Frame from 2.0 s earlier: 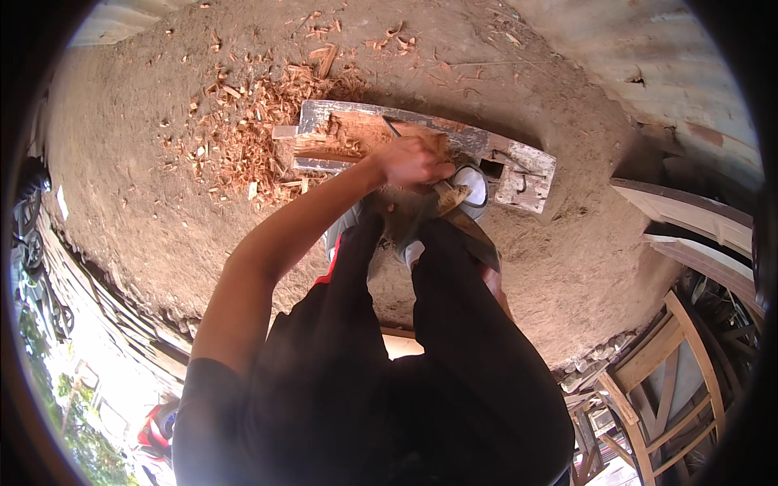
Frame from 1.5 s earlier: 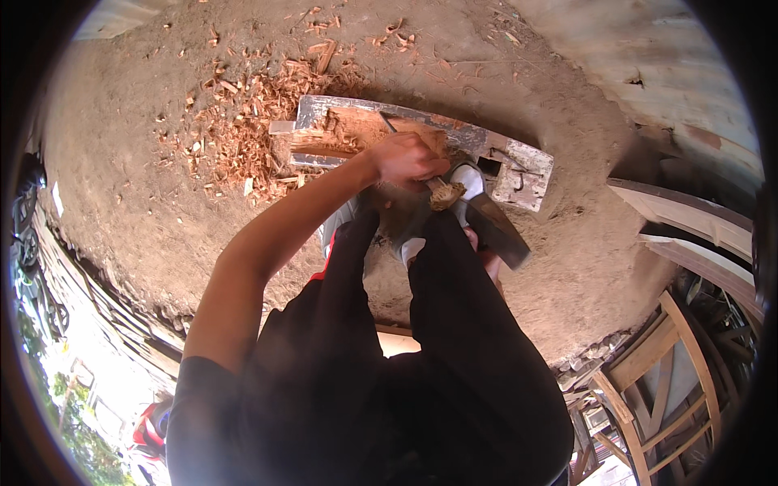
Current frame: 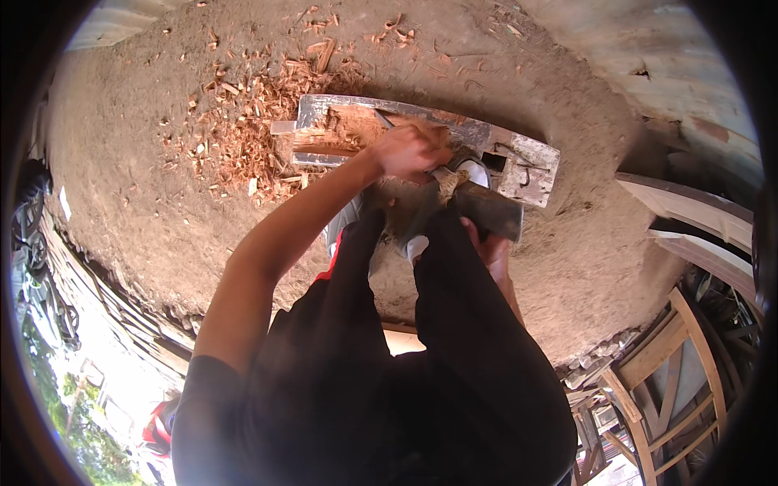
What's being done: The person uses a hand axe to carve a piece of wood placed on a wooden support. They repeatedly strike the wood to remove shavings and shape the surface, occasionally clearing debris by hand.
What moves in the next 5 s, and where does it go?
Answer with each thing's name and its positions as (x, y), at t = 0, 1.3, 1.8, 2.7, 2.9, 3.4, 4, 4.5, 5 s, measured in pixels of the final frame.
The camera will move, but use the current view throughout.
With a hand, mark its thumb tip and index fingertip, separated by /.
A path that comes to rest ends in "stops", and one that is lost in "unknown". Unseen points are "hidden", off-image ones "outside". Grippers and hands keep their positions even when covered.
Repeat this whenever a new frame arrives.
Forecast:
chisel with frayed wooden handle: (441, 176) (443, 165) (434, 173) (433, 163) (420, 150) (379, 154) (382, 191) (388, 161) (414, 155)
hand axe with dark wooden handle: (486, 217) (497, 216) (491, 218) (498, 208) (493, 205) (474, 196) (478, 197) (536, 246) (533, 203)
left hand: (424, 174)/(442, 157) (431, 172)/(444, 146) (422, 171)/(439, 156) (422, 163)/(438, 140) (414, 154)/(426, 132) (404, 160)/(395, 142) (387, 184)/(387, 178) (392, 168)/(394, 143) (405, 155)/(414, 136)
right hand: (469, 222)/(473, 208) (471, 224)/(478, 202) (465, 229)/(475, 205) (468, 216)/(479, 200) (463, 213)/(475, 197) (460, 218)/(465, 202) (459, 220)/(465, 205) (462, 237)/(472, 239) (485, 215)/(485, 215)

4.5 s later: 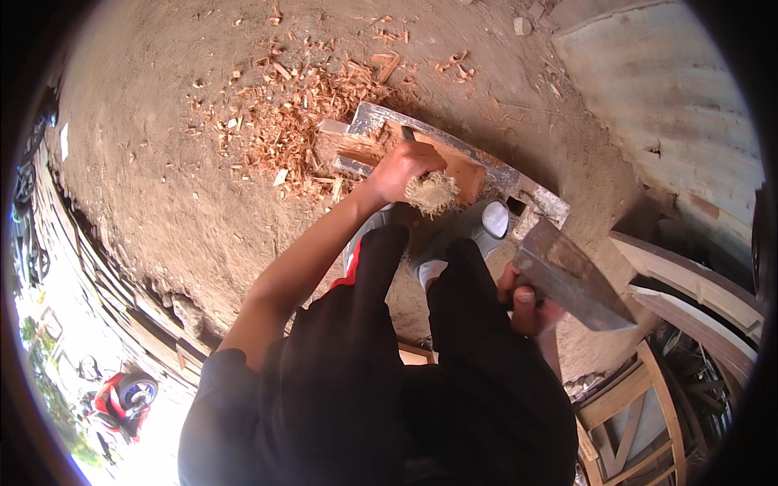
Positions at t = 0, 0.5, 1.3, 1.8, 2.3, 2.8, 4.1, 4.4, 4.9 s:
chisel with frayed wooden handle: (425, 186) (449, 184) (465, 180) (468, 164) (469, 158) (466, 159) (412, 96) (459, 177) (458, 183)
hand axe with dark wooden handle: (553, 282) (556, 247) (527, 206) (509, 205) (550, 198) (504, 177) (535, 169) (551, 188) (516, 206)
left hand: (429, 193)/(434, 170) (441, 183)/(452, 167) (453, 181)/(467, 163) (456, 168)/(472, 145) (455, 164)/(471, 140) (459, 165)/(469, 143) (438, 106)/(440, 103) (444, 193)/(455, 178) (450, 190)/(468, 168)
right hand: (496, 267)/(499, 270) (516, 252)/(514, 251) (500, 215)/(503, 208) (492, 215)/(496, 207) (504, 198)/(502, 201) (493, 190)/(496, 202) (520, 188)/(509, 201) (534, 205)/(523, 209) (502, 217)/(497, 216)

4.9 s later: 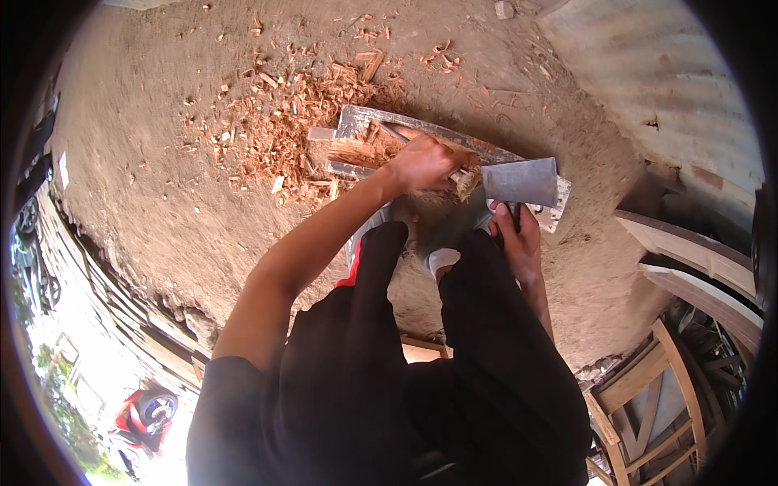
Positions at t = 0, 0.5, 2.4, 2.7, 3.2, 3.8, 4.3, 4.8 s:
chisel with frayed wooden handle: (457, 175) (445, 175) (440, 132) (438, 126) (455, 111) (339, 84) (350, 103) (322, 108)
hand axe with dark wooden handle: (515, 193) (560, 203) (538, 177) (500, 146) (526, 119) (497, 150) (502, 144) (492, 152)
left hand: (449, 182)/(466, 159) (434, 174)/(454, 158) (451, 136)/(441, 125) (439, 131)/(436, 118) (445, 122)/(437, 116) (368, 75)/(369, 77) (386, 96)/(372, 83) (346, 95)/(345, 87)
right hand: (502, 205)/(497, 205) (525, 213)/(521, 206) (503, 192)/(499, 187) (486, 167)/(487, 162) (498, 139)/(497, 149) (481, 177)/(484, 191) (484, 173)/(483, 185) (477, 181)/(477, 189)

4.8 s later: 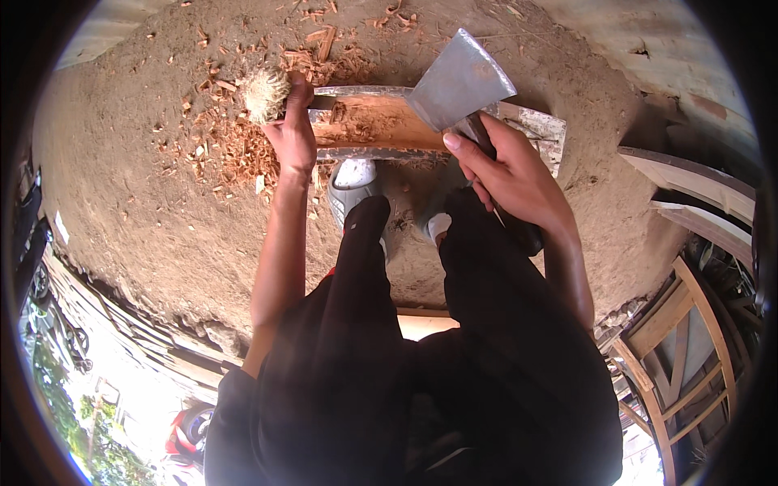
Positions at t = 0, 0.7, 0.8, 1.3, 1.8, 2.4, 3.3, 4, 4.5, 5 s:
chisel with frayed wooden handle: (277, 100) (292, 102) (299, 98) (285, 106) (315, 109) (287, 131) (286, 121) (291, 102) (300, 92) (426, 116)
hand axe with dark wooden handle: (463, 103) (470, 110) (470, 110) (468, 112) (458, 118) (466, 117) (463, 114) (333, 64) (337, 46) (470, 82)
left hand: (297, 80)/(297, 72) (310, 94)/(308, 79) (323, 92)/(320, 77) (306, 87)/(306, 74) (331, 103)/(333, 88) (281, 104)/(293, 127) (309, 97)/(319, 111) (333, 93)/(325, 79) (337, 85)/(341, 74) (433, 130)/(441, 106)
right hand: (452, 139)/(456, 146) (459, 146)/(468, 160) (459, 146)/(467, 160) (457, 149)/(474, 163) (452, 159)/(462, 166) (459, 155)/(473, 168) (456, 154)/(472, 167) (353, 109)/(389, 108) (361, 94)/(396, 95) (464, 114)/(456, 128)

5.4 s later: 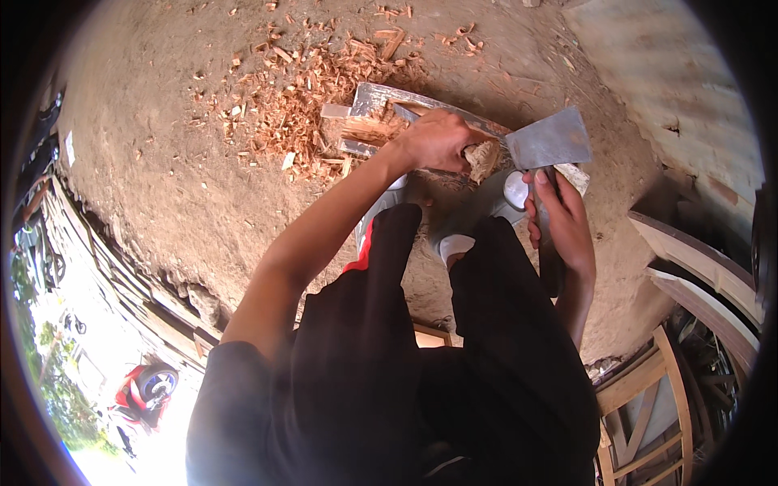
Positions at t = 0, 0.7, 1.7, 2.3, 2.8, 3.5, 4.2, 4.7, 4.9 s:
chisel with frayed wooden handle: (472, 152) (481, 99) (462, 60) (459, 62) (432, 50) (444, 52) (437, 44) (436, 48) (440, 50)
hand axe with dark wooden handle: (546, 152) (579, 121) (531, 9) (506, 23) (519, 52) (537, 117) (563, 117) (536, 111) (556, 99)
left hand: (461, 164)/(474, 144) (479, 110)/(473, 98) (468, 69)/(455, 63) (467, 67)/(449, 62) (458, 51)/(435, 52) (467, 53)/(442, 57) (454, 58)/(447, 70) (452, 62)/(442, 73) (451, 64)/(441, 72)
right hand: (540, 171)/(525, 181) (575, 132)/(556, 131) (512, 30)/(517, 43) (502, 47)/(511, 58) (511, 74)/(512, 77) (527, 130)/(524, 131) (535, 26)/(526, 42) (491, 32)/(493, 46) (500, 16)/(499, 28)

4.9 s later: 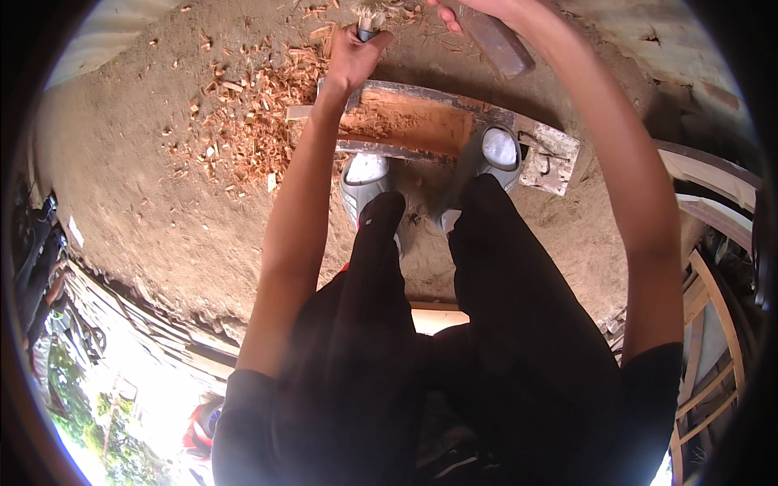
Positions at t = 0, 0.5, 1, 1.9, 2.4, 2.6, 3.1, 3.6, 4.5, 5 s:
chisel with frayed wooden handle: (366, 32) (361, 44) (349, 43) (353, 52) (363, 67) (365, 67) (307, 77) (328, 77) (313, 82) (335, 63)
hand axe with dark wooden handle: (494, 36) (485, 44) (487, 77) (505, 92) (411, 30) (442, 28) (433, 41) (399, 33) (356, 26) (411, 28)
left hand: (383, 41)/(376, 52) (388, 49)/(382, 64) (371, 43)/(363, 63) (372, 55)/(369, 69) (387, 64)/(374, 83) (387, 66)/(375, 85) (337, 66)/(341, 65) (361, 72)/(357, 59) (350, 74)/(343, 60) (363, 60)/(363, 71)
right hand: outside outside/(407, 10) (398, 12)/(412, 22) (413, 4)/(423, 18) (415, 30)/(437, 43) (424, 46)/(443, 53) (432, 63)/(443, 77) (409, 67)/(423, 63) (384, 80)/(403, 75) (427, 61)/(448, 67)

